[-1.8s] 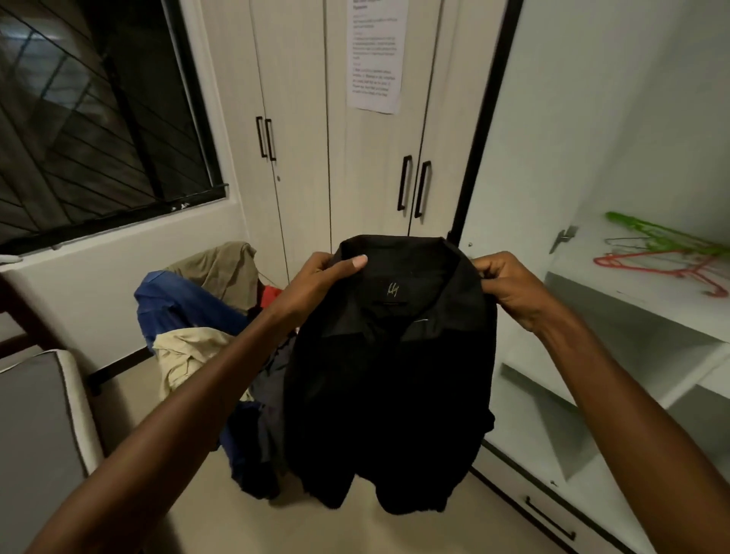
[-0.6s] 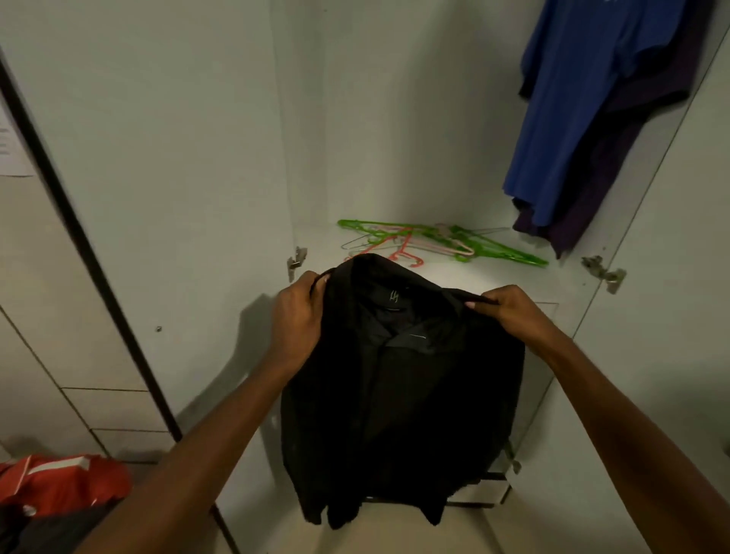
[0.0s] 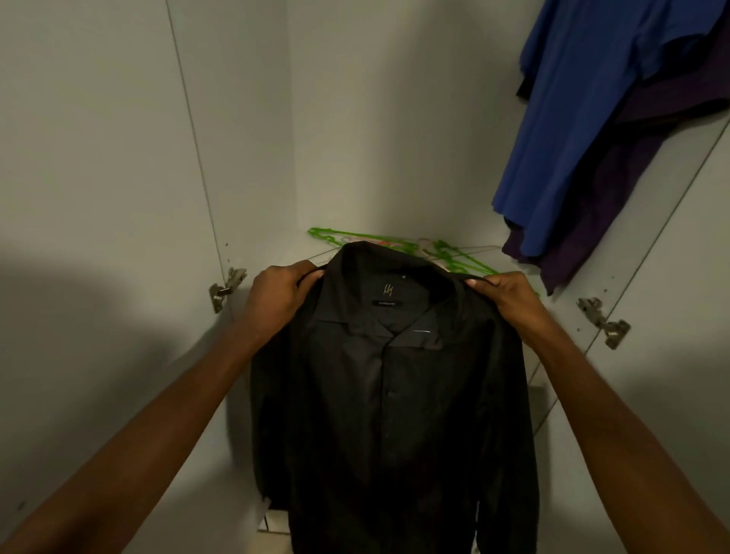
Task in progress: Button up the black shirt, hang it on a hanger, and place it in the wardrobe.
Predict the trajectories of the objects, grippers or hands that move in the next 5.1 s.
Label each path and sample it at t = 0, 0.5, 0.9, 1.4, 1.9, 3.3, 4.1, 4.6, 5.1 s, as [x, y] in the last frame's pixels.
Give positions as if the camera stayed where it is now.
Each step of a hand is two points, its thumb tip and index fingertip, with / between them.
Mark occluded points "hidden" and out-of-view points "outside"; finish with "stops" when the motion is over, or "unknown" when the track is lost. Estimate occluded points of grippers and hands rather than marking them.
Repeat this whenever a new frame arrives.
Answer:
black button-up shirt: [394, 411] [379, 340] [379, 332] [385, 344] [385, 344] [390, 338] stops
pink plastic hanger: [427, 248] [427, 248] [427, 248] [427, 248] [427, 248] [417, 222] [434, 244] [436, 228] [454, 199]
left hand: [320, 267]/[317, 269] [333, 258]/[333, 263] [344, 274]/[337, 269] [358, 282]/[349, 267] [356, 273]/[352, 275] [351, 269]/[348, 276] [350, 269]/[342, 260] [368, 275]/[373, 256] [364, 274]/[361, 274]
right hand: [467, 279]/[468, 295] [432, 258]/[428, 266] [434, 277]/[432, 280] [430, 274]/[431, 276] [440, 272]/[448, 270] [448, 224]/[448, 230] [463, 252]/[455, 255] [453, 243]/[450, 248] [464, 250]/[461, 239]

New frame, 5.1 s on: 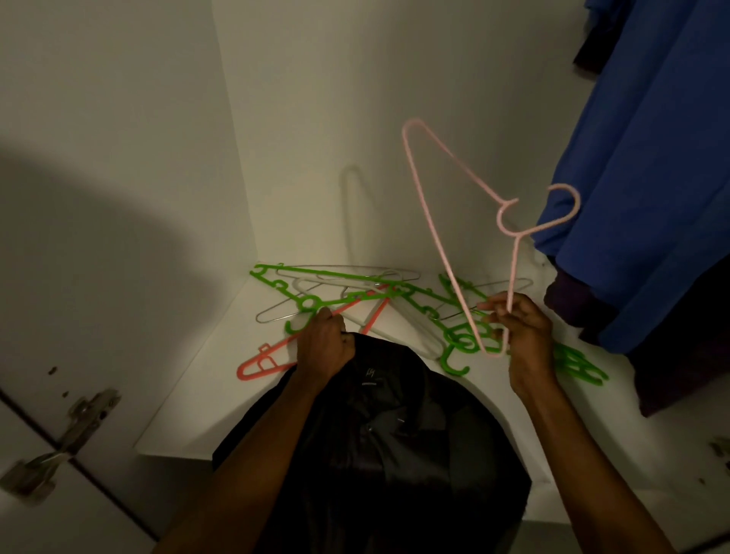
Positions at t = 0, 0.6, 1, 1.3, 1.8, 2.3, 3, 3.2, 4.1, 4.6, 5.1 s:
black button-up shirt: [382, 457] [374, 466] [372, 469] [372, 478] [365, 476] [367, 463] [361, 415] [359, 413] [386, 434] [395, 443] [396, 445]
pink plastic hanger: [477, 234] [352, 247] [416, 291] [396, 291] [368, 300] [368, 272] [376, 270] [374, 279] [414, 318] [410, 334] [411, 342]
left hand: [342, 342]/[337, 342] [364, 347]/[351, 342] [358, 336]/[347, 340] [360, 337]/[350, 339] [330, 314]/[327, 321] [358, 270]/[356, 274] [326, 160]/[342, 176] [313, 159]/[333, 188] [346, 303]/[338, 302] [310, 316]/[307, 315] [309, 313]/[313, 308]
right hand: [494, 317]/[490, 302] [392, 301]/[383, 269] [432, 271]/[416, 266] [434, 278]/[406, 283] [406, 295]/[395, 288] [415, 274]/[405, 270] [423, 295]/[414, 280] [428, 315]/[428, 291] [461, 305]/[453, 280] [445, 305]/[427, 295] [445, 321]/[419, 300]

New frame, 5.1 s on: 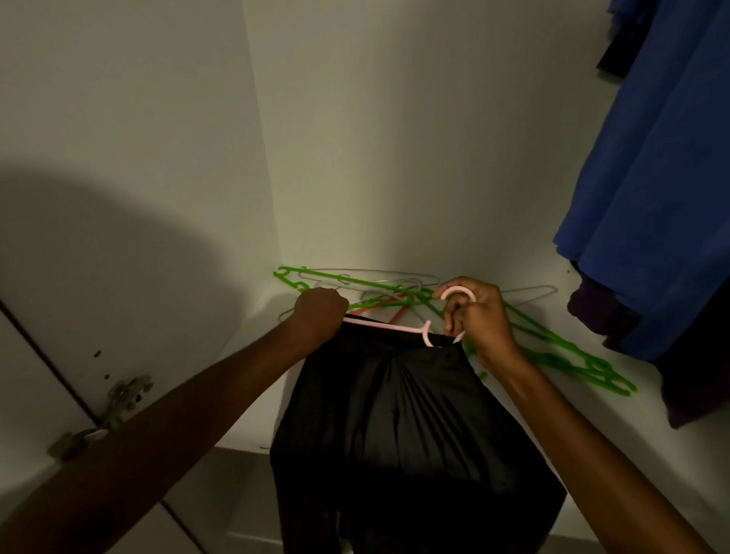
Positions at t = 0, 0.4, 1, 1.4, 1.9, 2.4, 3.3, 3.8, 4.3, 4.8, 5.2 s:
black button-up shirt: [411, 445] [405, 447] [406, 457] [408, 455] [409, 473] stops
pink plastic hanger: [428, 343] [424, 346] [407, 347] [423, 345] [426, 359] stops
left hand: [329, 312]/[332, 308] [375, 285]/[373, 291] [373, 311]/[361, 331] [365, 320]/[348, 352] [386, 360]/[364, 347] [377, 348]/[363, 351] [427, 383]/[424, 384] [421, 381]/[419, 381] stops
right hand: [462, 322]/[436, 302] [435, 296]/[414, 296] [410, 295]/[390, 292] [432, 285]/[414, 284] [465, 342]/[468, 324] [446, 398]/[450, 412] [448, 402]/[448, 407] [441, 392]/[441, 390] [426, 386]/[430, 396] [429, 389]/[428, 387] [426, 391]/[421, 380]

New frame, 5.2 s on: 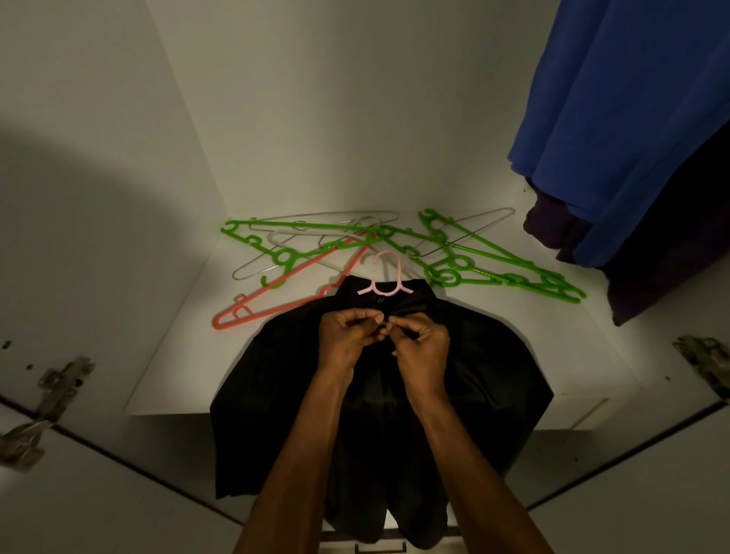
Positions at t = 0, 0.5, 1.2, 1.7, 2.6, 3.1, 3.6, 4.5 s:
left hand: [382, 317]/[382, 318] [388, 327]/[381, 319] [377, 321]/[380, 325] [369, 324]/[374, 327] [381, 328]/[379, 330] [375, 324]/[379, 333] [370, 331]/[372, 328] [368, 331]/[374, 330]
right hand: [392, 328]/[387, 318] [398, 332]/[388, 321] [387, 333]/[388, 326] [385, 325]/[385, 323] [389, 337]/[387, 334] [382, 334]/[382, 335] [385, 333]/[383, 335] [374, 331]/[381, 336]

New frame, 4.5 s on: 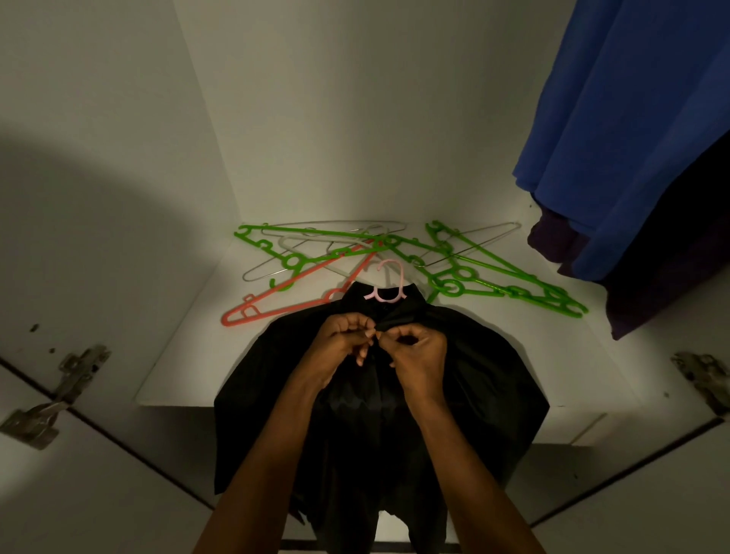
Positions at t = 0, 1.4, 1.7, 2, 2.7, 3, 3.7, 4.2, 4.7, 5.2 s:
black button-up shirt: [376, 411] [391, 412] [405, 421] [396, 455] [334, 442] [327, 415] [339, 413] outside outside outside
pink plastic hanger: [386, 303] [400, 280] [423, 272] [408, 251] [353, 179] [374, 98] hidden hidden hidden hidden
left hand: [370, 335]/[376, 334] [381, 270]/[366, 255] [390, 255]/[369, 245] [371, 230]/[369, 203] [248, 245]/[216, 248] [194, 129]/[193, 174] [125, 10]/[85, 71] outside outside outside
right hand: [376, 335]/[382, 340] [442, 308]/[445, 287] [417, 261]/[420, 251] [390, 251]/[396, 190] [527, 221]/[531, 213] [582, 255]/[565, 218] outside unknown

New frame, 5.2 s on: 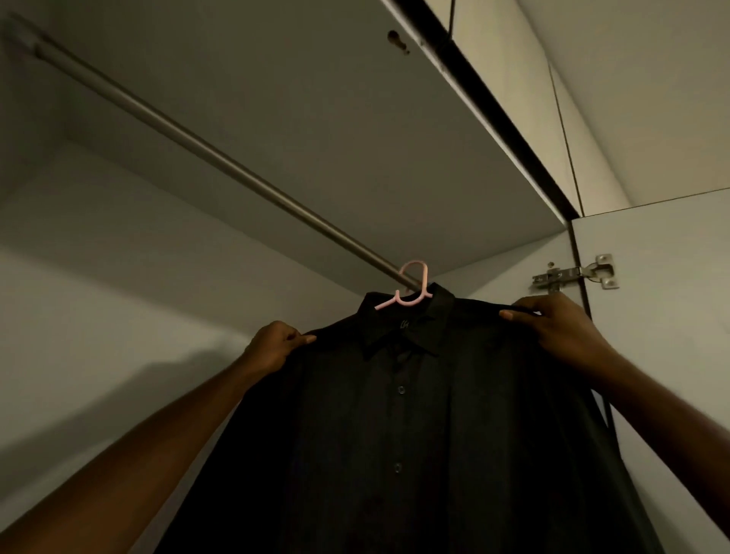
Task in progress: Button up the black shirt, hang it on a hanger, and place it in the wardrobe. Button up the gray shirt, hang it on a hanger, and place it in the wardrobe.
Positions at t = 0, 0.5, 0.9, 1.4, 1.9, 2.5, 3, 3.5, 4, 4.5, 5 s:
black button-up shirt: [405, 445] [399, 429] [394, 444] [405, 463] [412, 539] outside outside hidden hidden hidden hidden
pink plastic hanger: [408, 304] [400, 301] [391, 314] [391, 316] [417, 317] [459, 317] hidden hidden hidden hidden hidden
left hand: [314, 337]/[288, 356] [331, 333]/[314, 350] [323, 348]/[309, 366] [317, 391]/[303, 381] [294, 471]/[282, 444] outside unknown
right hand: [502, 311]/[497, 320] [472, 302]/[473, 309] [467, 318]/[471, 322] [485, 335]/[506, 333] [481, 388]/[505, 351] outside unknown

